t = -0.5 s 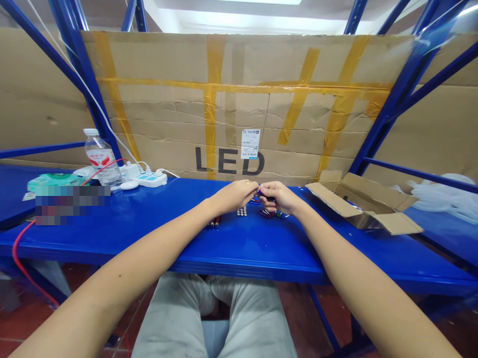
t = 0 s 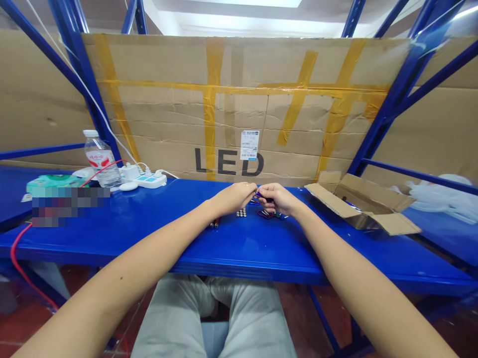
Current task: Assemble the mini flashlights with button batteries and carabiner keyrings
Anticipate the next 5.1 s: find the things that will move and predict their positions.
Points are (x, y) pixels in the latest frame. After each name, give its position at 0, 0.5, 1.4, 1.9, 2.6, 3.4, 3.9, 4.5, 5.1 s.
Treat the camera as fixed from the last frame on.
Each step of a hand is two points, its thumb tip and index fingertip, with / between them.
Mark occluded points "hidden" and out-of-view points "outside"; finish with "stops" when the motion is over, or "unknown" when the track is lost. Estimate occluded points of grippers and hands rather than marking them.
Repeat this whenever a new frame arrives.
blue mini flashlight body: (258, 191) (256, 190) (248, 187) (245, 186) (248, 186) (246, 185) (244, 180) (252, 185) (251, 186)
blue end cap with carabiner keyring: hidden hidden hidden hidden (261, 192) (256, 196) (261, 179) (259, 182) (257, 184)
left hand: (256, 193)/(255, 197) (254, 191)/(255, 194) (256, 202)/(251, 180) (256, 199)/(247, 179) (256, 199)/(252, 176) (255, 198)/(249, 175) (250, 182)/(251, 181) (254, 190)/(259, 180) (252, 188)/(253, 177)
right hand: (256, 192)/(263, 197) (255, 190)/(262, 196) (260, 188)/(257, 191) (261, 216)/(262, 216) (259, 191)/(260, 192) (255, 198)/(248, 196) (262, 181)/(255, 178) (260, 185)/(254, 179) (260, 186)/(252, 182)

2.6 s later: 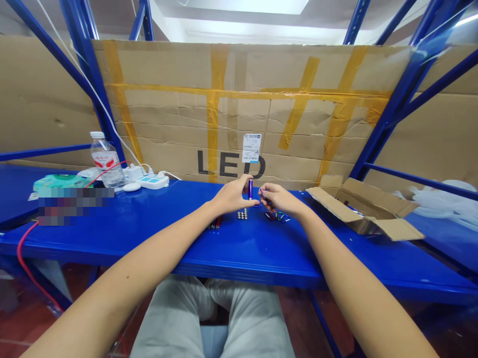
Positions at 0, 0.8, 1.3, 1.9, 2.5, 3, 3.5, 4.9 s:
blue mini flashlight body: (250, 189) (248, 187) (246, 182) (254, 188) (252, 188) (252, 187) (254, 191) (260, 193)
blue end cap with carabiner keyring: (263, 195) (258, 199) (263, 182) (260, 185) (258, 187) (259, 190) (260, 196) hidden
left hand: (257, 202)/(254, 179) (256, 201)/(251, 178) (252, 184)/(253, 184) (256, 193)/(261, 183) (254, 191)/(255, 180) (247, 184)/(246, 185) (255, 186)/(256, 191) (228, 165)/(246, 174)
right hand: (261, 194)/(261, 195) (256, 201)/(250, 198) (264, 184)/(257, 181) (262, 188)/(256, 182) (262, 189)/(254, 184) (258, 196)/(255, 192) (253, 194)/(254, 197) (259, 193)/(257, 195)

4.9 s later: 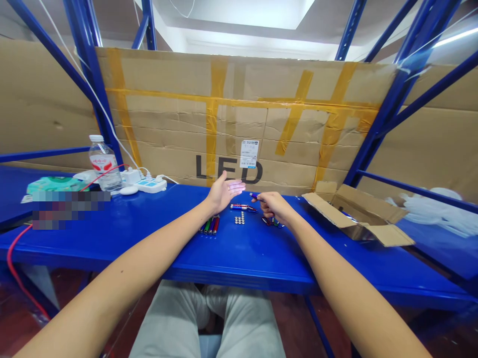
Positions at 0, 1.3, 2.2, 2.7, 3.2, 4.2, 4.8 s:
left hand: (226, 170)/(243, 180) (227, 170)/(243, 179) (226, 170)/(242, 180) (227, 171)/(243, 182) (227, 171)/(242, 182) (226, 171)/(241, 181) (251, 200)/(254, 199)
right hand: (256, 198)/(254, 200) (255, 198)/(254, 201) (257, 198)/(254, 201) (257, 199)/(255, 203) (259, 198)/(257, 203) (258, 199)/(256, 206) (250, 198)/(261, 207)

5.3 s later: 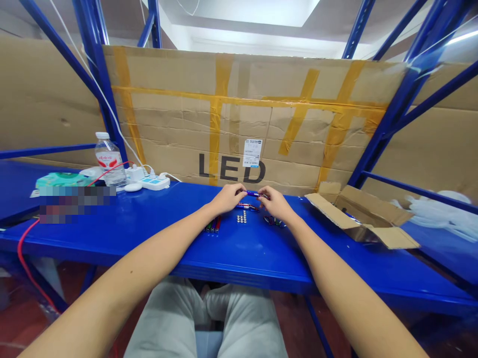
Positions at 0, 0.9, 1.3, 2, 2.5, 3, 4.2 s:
blue mini flashlight body: (252, 194) (243, 201) stops
blue end cap with carabiner keyring: (260, 196) (251, 202) (251, 203) stops
left hand: (246, 193)/(247, 196) (239, 196)/(240, 197) (238, 199)/(238, 202) (240, 203)/(240, 204) (239, 202)/(240, 205) (226, 204)/(227, 206) (226, 216)/(227, 212)
right hand: (259, 198)/(258, 195) (256, 201)/(251, 202) (253, 203)/(250, 204) (248, 209)/(246, 199) (249, 208)/(245, 201) (253, 201)/(247, 200) (225, 241)/(227, 239)

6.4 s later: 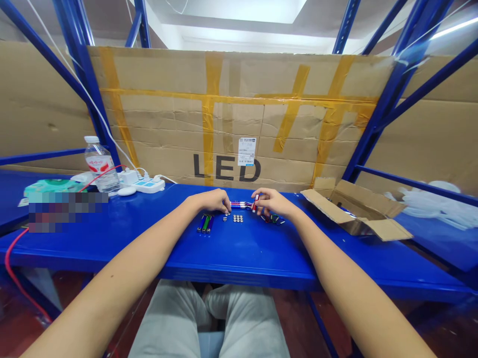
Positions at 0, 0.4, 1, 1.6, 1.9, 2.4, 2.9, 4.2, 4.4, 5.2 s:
silver button battery: (229, 212) (226, 213) (240, 196) (249, 203) hidden hidden hidden hidden hidden hidden
silver button battery: (225, 217) (225, 217) (225, 217) (225, 217) (225, 217) hidden hidden (225, 212) (224, 212) (233, 201)
left hand: (226, 213)/(230, 212) (223, 214)/(223, 213) (238, 197)/(241, 199) (246, 205)/(252, 206) (239, 201)/(245, 204) (230, 214)/(230, 214) (233, 206)/(234, 207) (219, 213)/(225, 214) (220, 212)/(223, 213) (229, 206)/(231, 207)
right hand: (254, 204)/(252, 198) (253, 206)/(254, 200) (250, 212)/(246, 209) (251, 212)/(248, 211) (253, 213)/(246, 210) (252, 214)/(244, 210) (252, 214)/(245, 211) stops

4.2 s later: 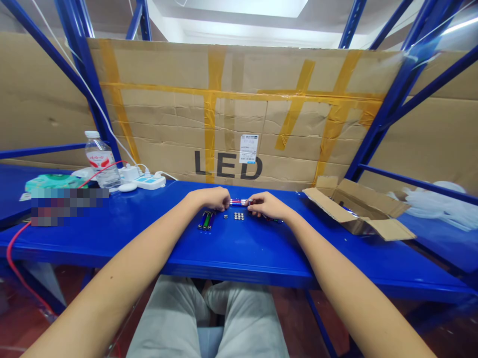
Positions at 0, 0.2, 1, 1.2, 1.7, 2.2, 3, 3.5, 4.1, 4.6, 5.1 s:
red mini flashlight body: (249, 203) (249, 204) (250, 203) (250, 202) (250, 200) (250, 202) (250, 195) stops
silver button battery: (226, 210) (225, 209) (235, 198) (246, 197) (247, 198) hidden hidden hidden hidden hidden hidden
silver button battery: (226, 217) (226, 217) (226, 217) (226, 217) (226, 217) (226, 216) (244, 190) (245, 192) stops
left hand: (220, 211)/(226, 211) (220, 210)/(224, 211) (230, 203)/(232, 204) (245, 200)/(247, 201) (245, 199)/(251, 202) (224, 215)/(225, 215) (244, 195)/(245, 195) (244, 194)/(244, 197) (245, 196)/(245, 197) stops
right hand: (249, 210)/(245, 207) (250, 212)/(244, 208) (249, 211)/(246, 209) (249, 210)/(247, 210) (249, 207)/(248, 207) (248, 208)/(245, 206) (247, 200)/(247, 199) (254, 197)/(251, 197) (251, 195)/(247, 194) (248, 198)/(250, 199) (251, 199)/(251, 200)

